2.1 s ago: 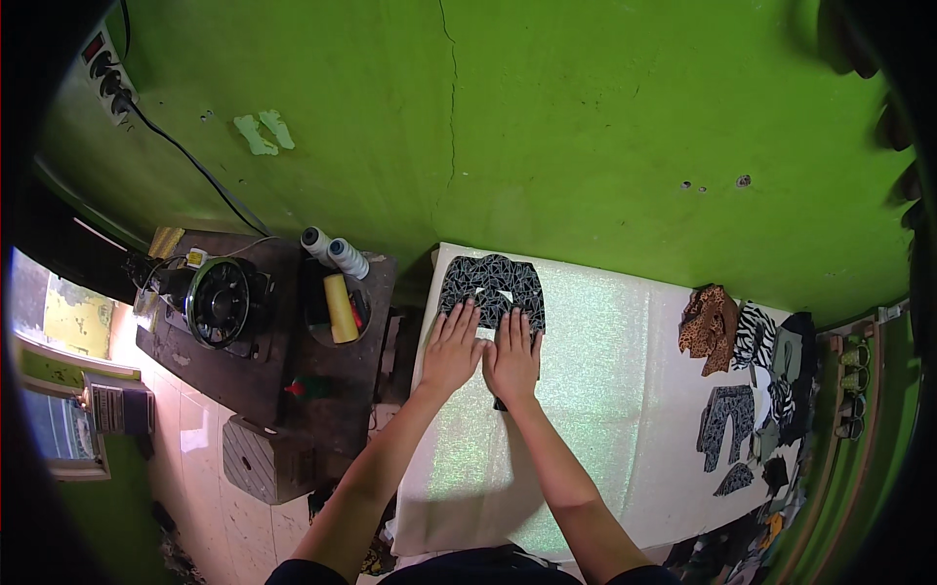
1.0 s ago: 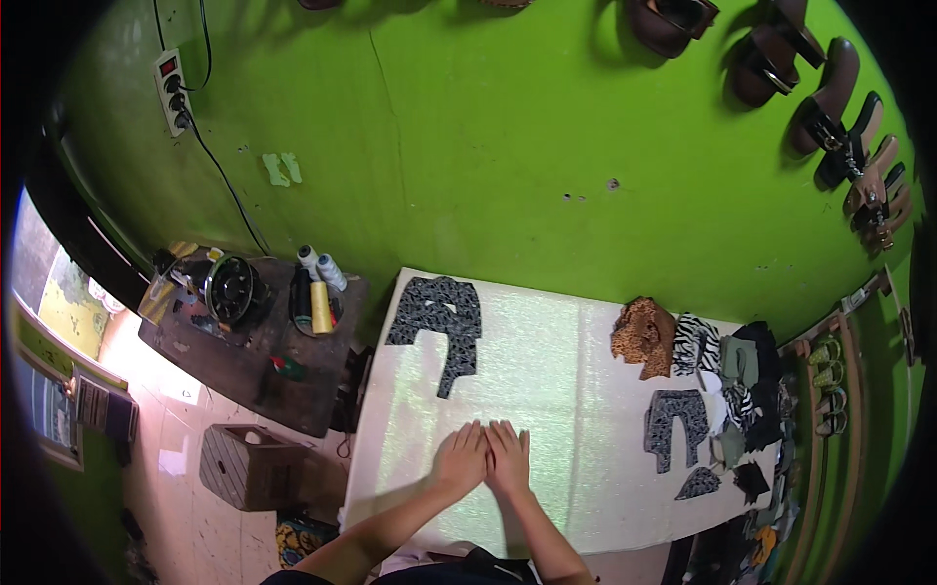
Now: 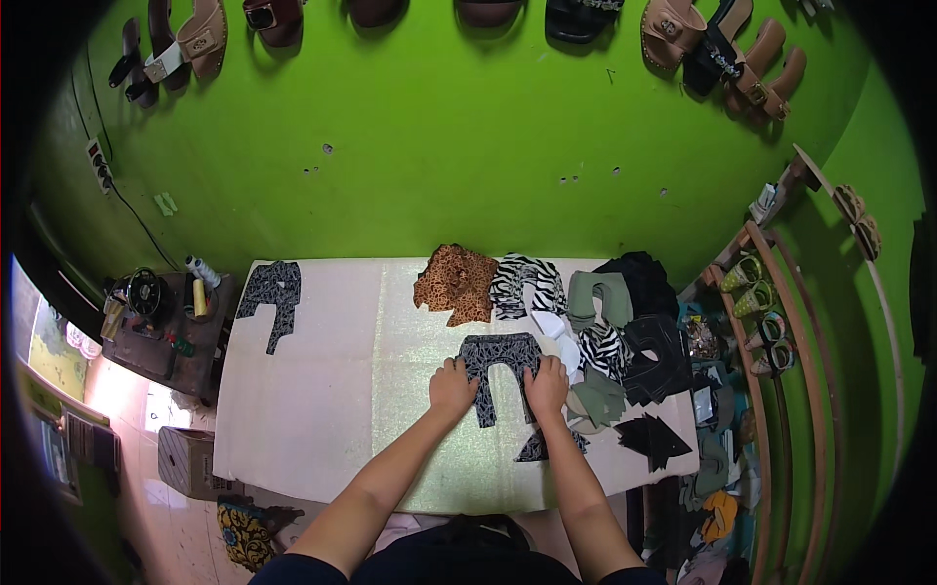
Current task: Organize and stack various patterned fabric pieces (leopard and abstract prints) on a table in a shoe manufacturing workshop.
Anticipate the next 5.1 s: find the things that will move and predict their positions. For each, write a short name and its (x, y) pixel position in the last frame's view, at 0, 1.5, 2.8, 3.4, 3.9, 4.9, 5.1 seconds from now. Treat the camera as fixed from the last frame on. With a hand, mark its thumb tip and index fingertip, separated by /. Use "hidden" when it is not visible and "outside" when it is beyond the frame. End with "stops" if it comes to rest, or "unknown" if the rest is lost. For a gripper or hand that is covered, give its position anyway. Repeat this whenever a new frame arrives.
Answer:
U-shaped black patterned fabric piece: (499, 348) (454, 414) (438, 435) stops
small curved black patterned fabric piece: (542, 446) (542, 446) (542, 446) (548, 440) (549, 440) (503, 462) (470, 450)
left hand: (475, 381)/(460, 363) (421, 426)/(418, 428) (472, 499)/(470, 480) (525, 452)/(516, 436) (529, 459)/(516, 438) (473, 470)/(469, 463) (440, 465)/(438, 459)
right hand: (525, 370)/(543, 357) (487, 424)/(495, 404) (476, 494)/(476, 480) (565, 440)/(571, 426) (558, 447)/(567, 429) (528, 462)/(526, 450) (499, 455)/(497, 444)

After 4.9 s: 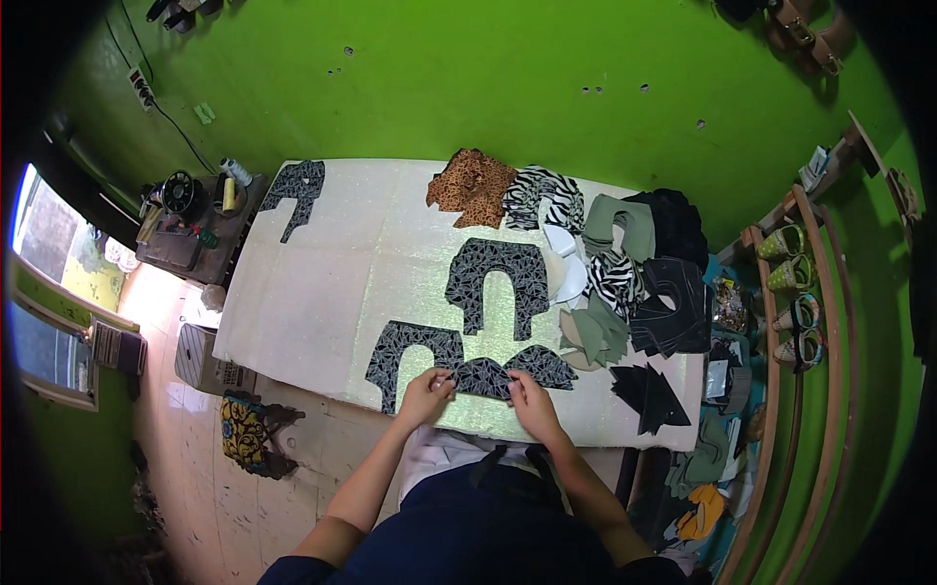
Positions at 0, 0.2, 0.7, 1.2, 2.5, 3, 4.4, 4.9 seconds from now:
U-shaped black patterned fabric piece: (420, 335) (420, 335) (419, 343) (420, 344) (425, 344) (426, 346) (288, 278) (290, 230)
small curved black patterned fabric piece: (482, 379) (453, 360) (428, 335) (429, 336) (433, 336) (432, 339) (294, 268) (296, 222)
left hand: (453, 383)/(451, 376) (421, 371)/(422, 365) (400, 347)/(401, 335) (400, 350)/(403, 341) (414, 353)/(413, 348) (416, 349)/(403, 309) (277, 288)/(279, 282) (281, 238)/(280, 232)
right hand: (509, 386)/(512, 374) (483, 373)/(484, 362) (459, 355)/(463, 343) (462, 354)/(463, 343) (460, 360)/(466, 350) (460, 361)/(468, 349) (325, 286)/(329, 280) (321, 242)/(332, 234)

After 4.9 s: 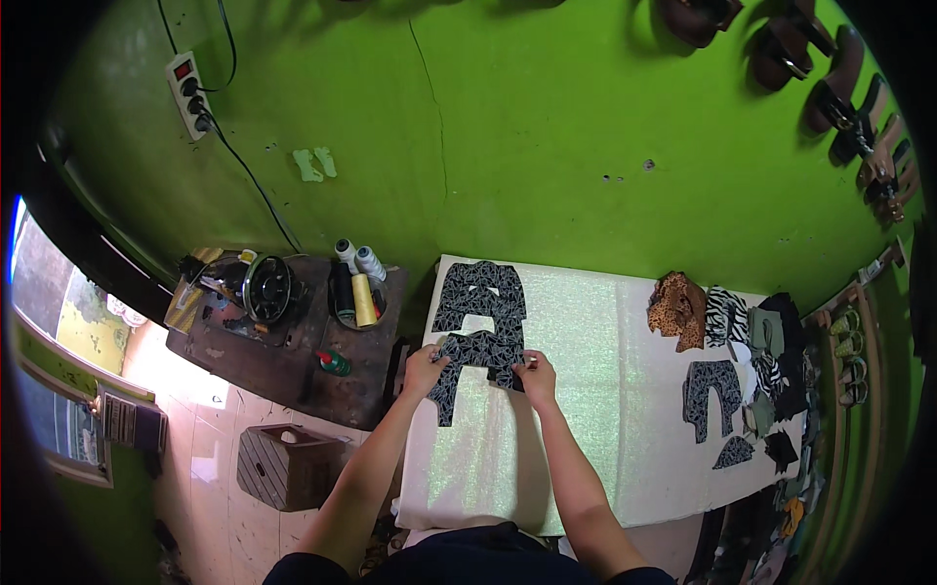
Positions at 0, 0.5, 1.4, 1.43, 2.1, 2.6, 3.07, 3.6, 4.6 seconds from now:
U-shaped black patterned fabric piece: (479, 355) (477, 348) (476, 340) stops
small curved black patterned fabric piece: (480, 344) (478, 337) (476, 329) stops
left hand: (450, 361)/(439, 350) (448, 355)/(440, 345) (447, 351)/(439, 342) (447, 350)/(439, 342) (459, 357)/(458, 335) (474, 371)/(462, 344) (516, 399)/(520, 376) (669, 434)/(667, 422) (684, 410)/(679, 385)
right hand: (514, 365)/(524, 354) (512, 362)/(522, 350) (512, 354)/(521, 341) (513, 353)/(521, 341) (494, 363)/(498, 340) (481, 372)/(492, 346) (541, 396)/(548, 367) (706, 428)/(710, 416) (704, 395)/(712, 379)

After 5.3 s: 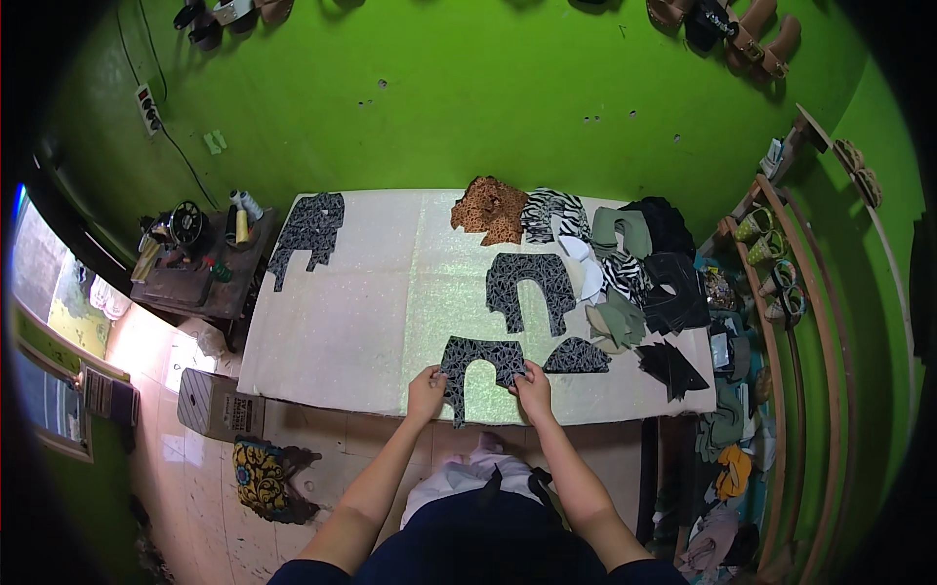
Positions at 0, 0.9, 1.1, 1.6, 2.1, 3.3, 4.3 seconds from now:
U-shaped black patterned fabric piece: (482, 350) (502, 357) (502, 357) (502, 357) (502, 357) (498, 365) (501, 367)
small curved black patterned fabric piece: (575, 357) (575, 357) (569, 357) (567, 365) (589, 357) (499, 356) (503, 358)
left hand: (444, 376)/(441, 368) (490, 381)/(484, 363) (539, 380)/(533, 356) (538, 387)/(524, 360) (567, 380)/(557, 356) (467, 368)/(462, 365) (472, 373)/(457, 360)
right hand: (514, 376)/(521, 360) (569, 374)/(575, 363) (578, 356)/(590, 337) (572, 374)/(583, 353) (599, 366)/(606, 348) (524, 372)/(526, 357) (526, 378)/(542, 370)

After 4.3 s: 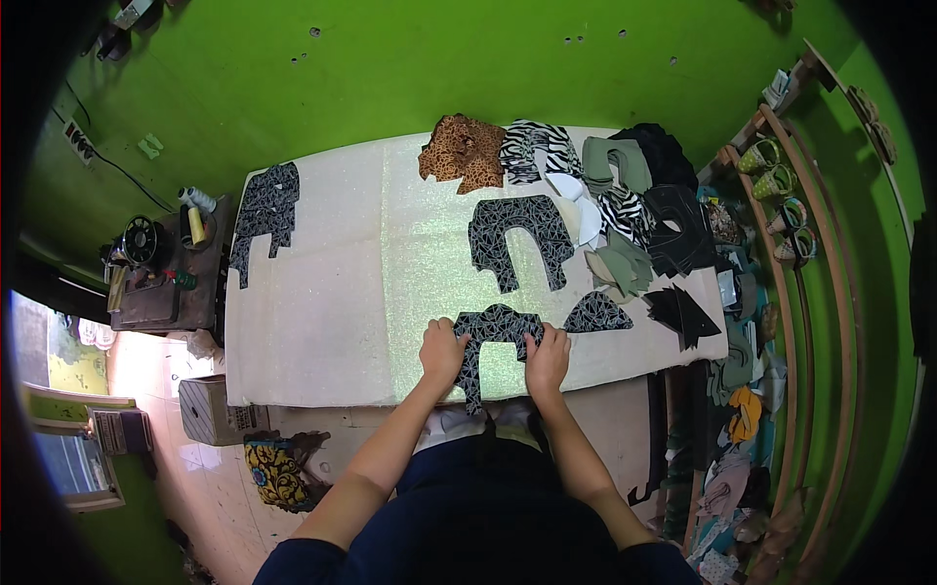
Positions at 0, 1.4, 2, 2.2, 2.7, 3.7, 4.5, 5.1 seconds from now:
U-shaped black patterned fabric piece: (499, 331) (356, 332) (274, 269) (272, 255) (276, 250) (261, 243) stops
small curved black patterned fabric piece: (499, 319) (357, 318) (278, 260) (277, 245) (279, 241) (262, 233) stops
left hand: (468, 338)/(449, 326) (338, 349)/(339, 349) (260, 283)/(255, 277) (258, 269)/(251, 264) (261, 266)/(257, 260) (278, 267)/(276, 245) (299, 291)/(300, 267) (441, 313)/(436, 285)
right hand: (528, 337)/(544, 325) (402, 321)/(403, 317) (318, 275)/(324, 271) (313, 260)/(321, 255) (315, 257)/(323, 253) (281, 261)/(288, 239) (303, 288)/(307, 265) (458, 309)/(465, 286)

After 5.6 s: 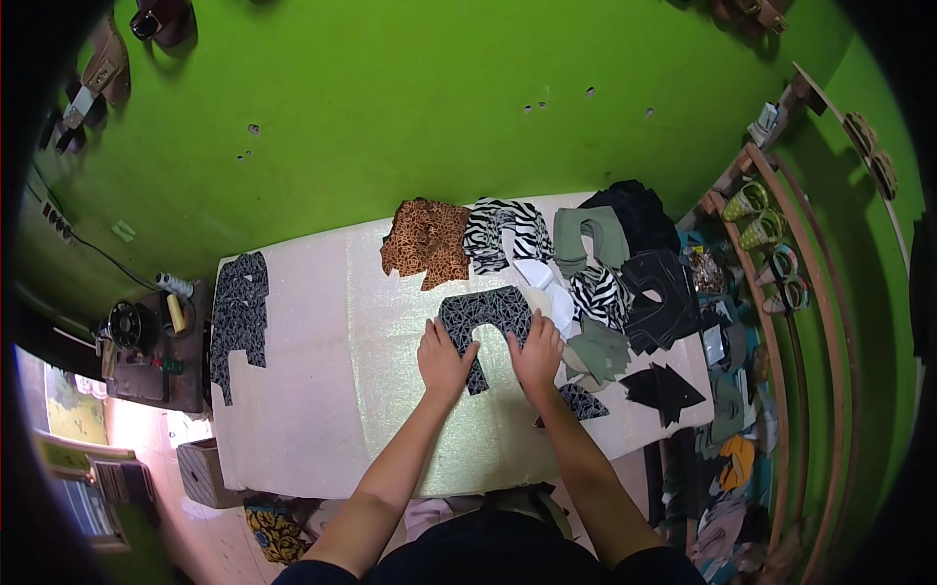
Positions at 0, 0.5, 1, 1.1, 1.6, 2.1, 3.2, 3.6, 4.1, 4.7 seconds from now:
U-shaped black patterned fabric piece: (485, 307) (484, 309) (480, 310) (480, 310) (470, 336) (474, 417) (467, 424) stops
small curved black patterned fabric piece: (580, 402) (580, 402) (580, 402) (580, 402) (580, 402) (580, 402) (559, 401) (554, 410) (543, 415) (471, 413)
left hand: (474, 346)/(436, 318) (472, 343)/(440, 310) (462, 348)/(428, 315) (459, 349)/(424, 316) (427, 366)/(408, 348) (437, 424)/(428, 411) (543, 421)/(528, 400) (540, 426)/(524, 405) (515, 425)/(509, 422) (442, 428)/(435, 417)
right hand: (510, 337)/(539, 311) (502, 331)/(531, 302) (507, 326)/(515, 315) (507, 327)/(514, 313) (511, 351)/(516, 333) (510, 425)/(522, 399) (563, 404)/(573, 381) (565, 408)/(571, 393) (562, 408)/(560, 400) (506, 410)/(505, 396)

